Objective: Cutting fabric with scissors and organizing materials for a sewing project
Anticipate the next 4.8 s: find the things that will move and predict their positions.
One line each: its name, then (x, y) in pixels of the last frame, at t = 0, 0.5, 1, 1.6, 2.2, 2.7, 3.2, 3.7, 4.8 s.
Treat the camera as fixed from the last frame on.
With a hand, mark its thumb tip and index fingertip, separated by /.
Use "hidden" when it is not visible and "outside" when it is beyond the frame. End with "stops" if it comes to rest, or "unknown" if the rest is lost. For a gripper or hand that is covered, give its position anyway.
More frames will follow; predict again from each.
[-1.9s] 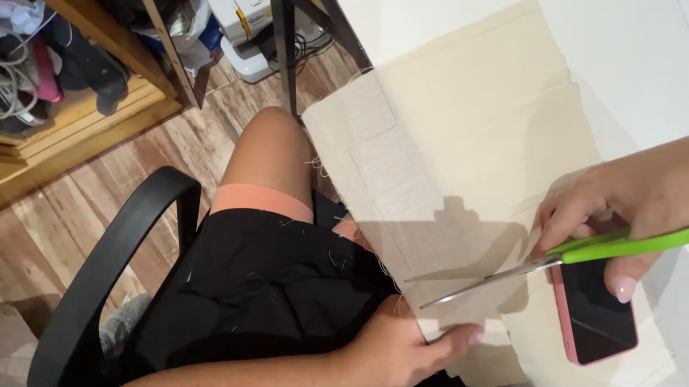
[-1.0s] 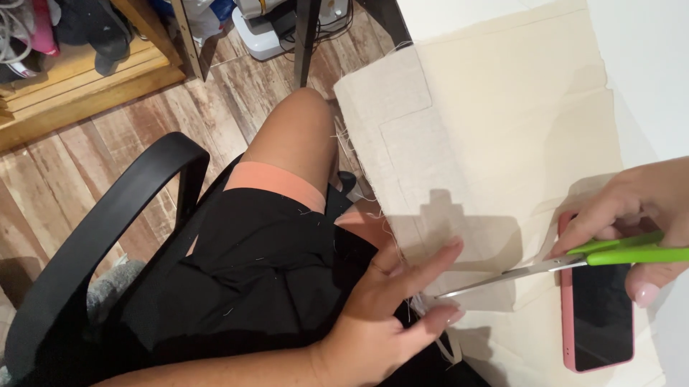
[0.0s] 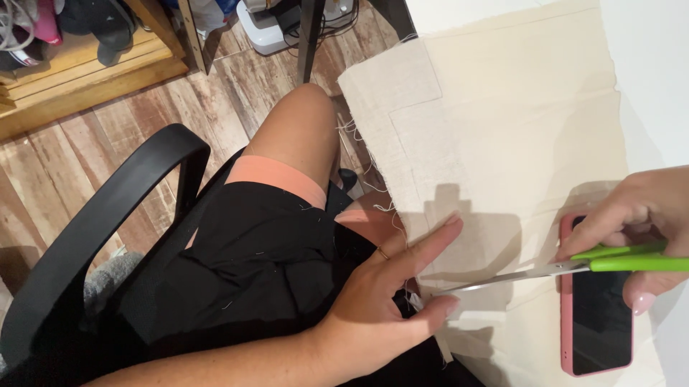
green-handled scissors: (587, 266) (587, 268) (565, 275) (560, 277) (553, 280) (564, 385) outside (427, 359) (427, 353)
large beige fabric: (506, 172) (504, 173) (501, 173) (502, 171) (498, 173) (508, 173) (505, 202) (501, 194) (498, 194)
left hand: (448, 304)/(455, 224) (445, 305)/(456, 227) (447, 307)/(456, 228) (448, 309)/(456, 229) (449, 310)/(458, 231) (430, 307)/(380, 199) (411, 289)/(416, 286) (411, 297)/(418, 286) (407, 297)/(405, 292)
right hand: (638, 307)/(558, 268) (638, 312)/(559, 262) (612, 316)/(532, 271) (601, 323)/(528, 283) (590, 326)/(532, 299) outside/(564, 367) outside outside/(415, 346) outside/(409, 351)

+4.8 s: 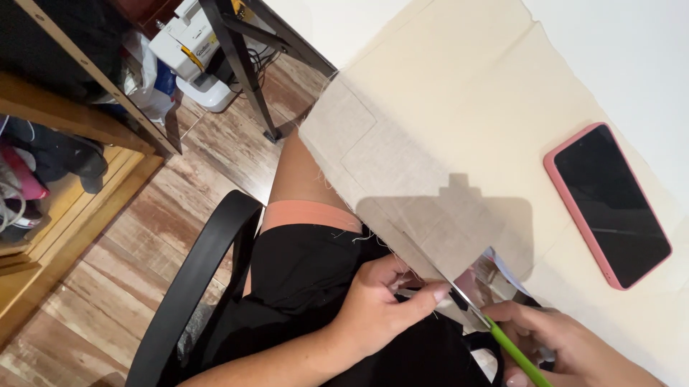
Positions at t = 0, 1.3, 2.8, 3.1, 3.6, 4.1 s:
green-handled scissors: (487, 322) (470, 301) (449, 275) (436, 256) (430, 253) (428, 243)
large beige fabric: (479, 161) (500, 179) (502, 181) (498, 180) stops
left hand: (443, 289)/(439, 285) (444, 288)/(443, 273) (441, 287)/(441, 286) (437, 282)/(438, 282) (435, 284)/(432, 286) (361, 197)/(331, 145)
right hand: (493, 369)/(470, 326) (484, 347)/(458, 311) (460, 320)/(430, 281) (445, 291)/(426, 267) (437, 295)/(418, 265) (433, 284)/(409, 253)

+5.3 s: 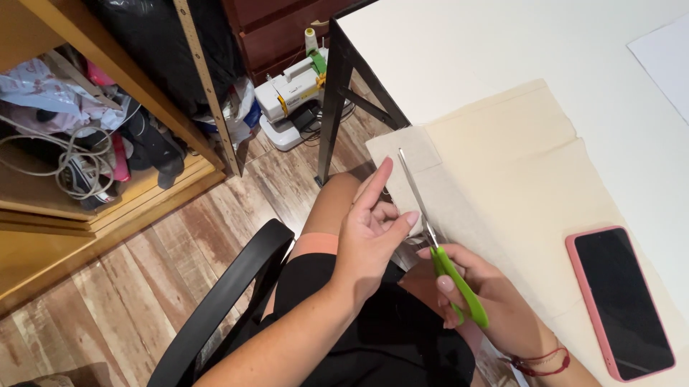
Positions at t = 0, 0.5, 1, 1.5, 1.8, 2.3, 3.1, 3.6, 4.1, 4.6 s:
green-handled scissors: (435, 247) (438, 252) (646, 311) outside outside (657, 265) (459, 374) (472, 361) (465, 361) (455, 368)
large beige fabric: (522, 226) (523, 228) (520, 212) (576, 258) (599, 271) (612, 283) (624, 279) (621, 271) stops
phone in pink case: (620, 302) (620, 302) (605, 292) (670, 257) (688, 245) (598, 223) (604, 226) stops
left hand: (414, 215)/(388, 163) (412, 217)/(386, 163) (399, 173)/(374, 142) (455, 277)/(452, 254) (474, 312)/(477, 291) (478, 297)/(484, 291) (489, 308)/(493, 305) (493, 310)/(489, 313) (494, 308)/(492, 314) (495, 309)/(497, 318)
right hand: (437, 278)/(419, 255) (441, 289)/(419, 261) (582, 329)/(659, 302) (656, 296)/outside (679, 283)/outside (596, 295)/(660, 266) outside/(436, 368) outside/(446, 350) outside/(443, 352) outside/(435, 360)

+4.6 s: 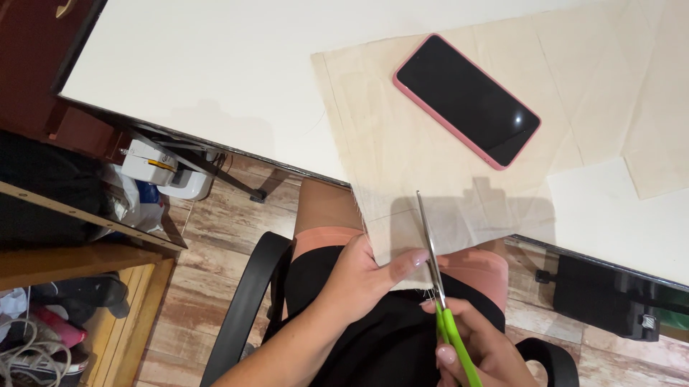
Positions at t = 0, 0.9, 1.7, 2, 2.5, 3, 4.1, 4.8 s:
green-handled scissors: (442, 304) (435, 272) (435, 269) (440, 271) (504, 248) (491, 200) (500, 188) (502, 185)
large beige fabric: (501, 138) (500, 134) (501, 133) (503, 133) (488, 134) (463, 138) (448, 126) (449, 126)
left hand: (426, 253)/(438, 251) (426, 255)/(426, 254) (420, 247)/(427, 246) (421, 240)/(428, 239) (427, 240)/(432, 249) (428, 240)/(435, 230) (433, 237)/(434, 230) (437, 242)/(437, 231)
right hand: (436, 348)/(424, 309) (431, 311)/(434, 326) (436, 314)/(429, 324) (448, 317)/(437, 328) (552, 283)/(482, 254) (540, 209)/(483, 218) (550, 199)/(494, 209) (552, 192)/(493, 198)

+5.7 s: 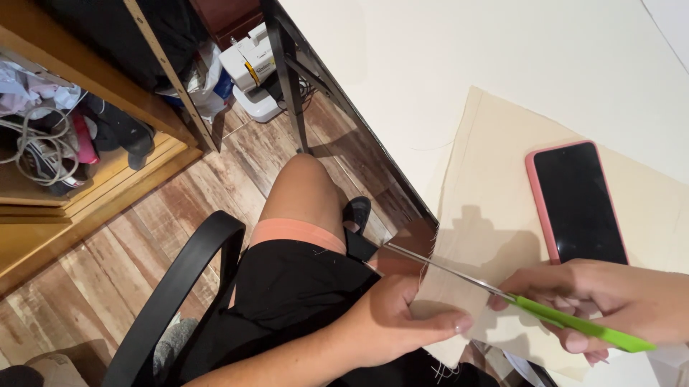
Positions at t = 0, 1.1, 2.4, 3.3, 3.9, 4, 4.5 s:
green-handled scissors: (512, 299) (509, 333) (402, 302) (392, 306) (388, 307) (387, 307) (383, 302)
large beige fabric: (544, 231) (548, 235) (580, 254) stops
small beige fabric scrap: hidden (425, 302) (403, 290) (402, 292) (403, 294) (403, 294) (410, 276)
left hand: (465, 324)/(465, 323) (433, 290)/(422, 301) (386, 289)/(371, 300) (386, 290)/(371, 299) (386, 293)/(371, 303) (386, 293)/(370, 304) (407, 246)/(392, 255)
right hand: (556, 346)/(492, 312) outside/(495, 330) (387, 349)/(379, 284) (368, 337)/(369, 294) (364, 334)/(368, 291) (362, 333)/(367, 293) (356, 334)/(375, 294)

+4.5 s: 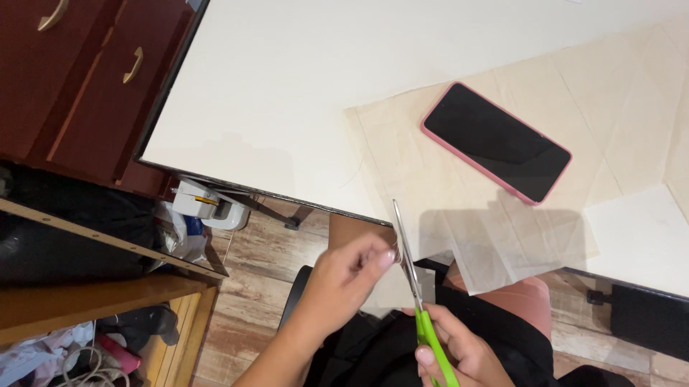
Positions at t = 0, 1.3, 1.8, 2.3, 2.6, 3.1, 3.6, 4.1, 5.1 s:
green-handled scissors: (420, 307) (409, 280) (420, 292) (486, 332) (475, 312) (470, 302) (470, 298) (468, 297) (452, 284)
large beige fabric: (515, 164) (512, 160) (510, 162) (505, 180) (510, 181) (506, 180) stops
small beige fabric scrap: (398, 290) hidden hidden (405, 309) (405, 309) (405, 309) (405, 309) (405, 309) hidden
left hand: (392, 260)/(392, 271) (393, 240)/(389, 262) (400, 253)/(397, 275) (462, 312)/(457, 321) (463, 311)/(466, 322) (463, 304)/(466, 319) (461, 301)/(462, 318) (461, 306)/(464, 321) (407, 252)/(412, 271)
right hand: (418, 351)/(411, 306) (404, 316)/(389, 281) (419, 331)/(401, 294) (500, 374)/(469, 341) (499, 354)/(471, 322) (495, 341)/(466, 313) (492, 337)/(468, 317) (488, 337)/(463, 305) (466, 320)/(481, 339)

